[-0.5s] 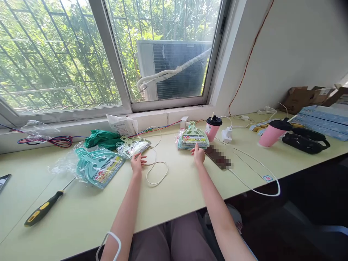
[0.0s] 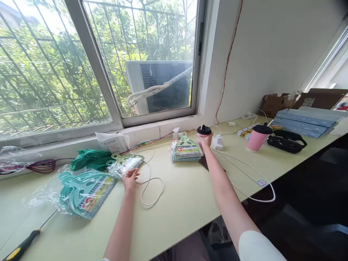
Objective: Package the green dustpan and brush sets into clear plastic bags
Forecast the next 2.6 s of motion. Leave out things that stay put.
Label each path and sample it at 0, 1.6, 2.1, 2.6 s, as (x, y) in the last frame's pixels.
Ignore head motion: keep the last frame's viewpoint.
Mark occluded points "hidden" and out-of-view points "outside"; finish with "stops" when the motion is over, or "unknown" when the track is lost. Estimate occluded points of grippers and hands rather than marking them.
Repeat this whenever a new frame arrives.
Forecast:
pink cup with black lid: (204, 136) hidden hidden outside

